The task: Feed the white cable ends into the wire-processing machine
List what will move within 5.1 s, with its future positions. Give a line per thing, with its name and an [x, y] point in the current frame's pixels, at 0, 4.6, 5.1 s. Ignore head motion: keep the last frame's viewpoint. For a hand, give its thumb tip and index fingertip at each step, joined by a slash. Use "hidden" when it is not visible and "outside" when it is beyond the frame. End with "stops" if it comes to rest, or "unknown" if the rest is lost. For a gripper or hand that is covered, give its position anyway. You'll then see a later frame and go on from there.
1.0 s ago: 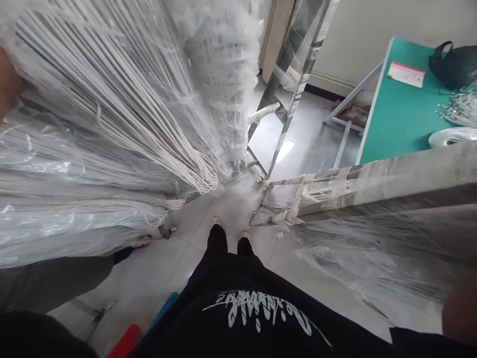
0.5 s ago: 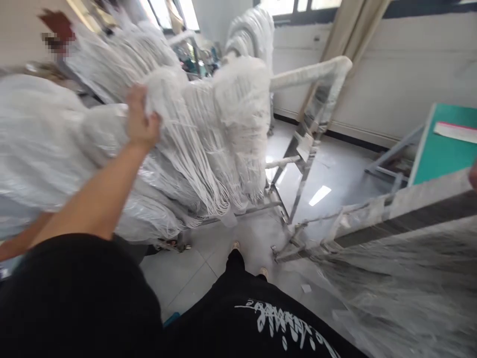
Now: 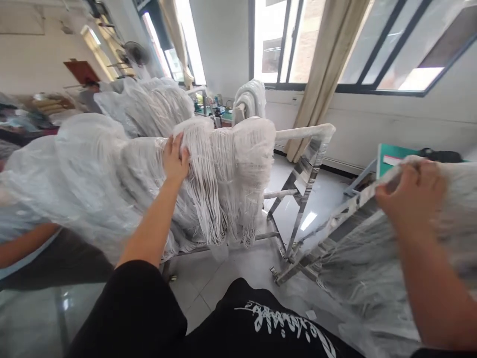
wheeled rack of plastic-wrapped white cables: [402, 249] outside outside

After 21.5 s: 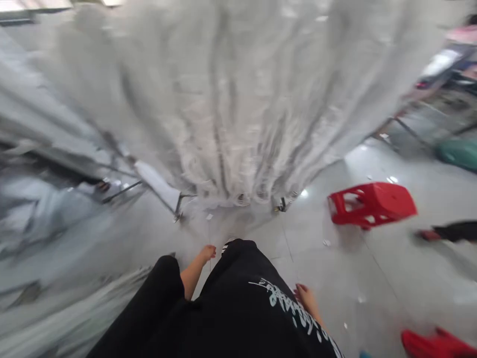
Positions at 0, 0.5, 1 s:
left hand: [221, 244]/[219, 249] [303, 208]/[301, 210] [342, 176]/[337, 180]

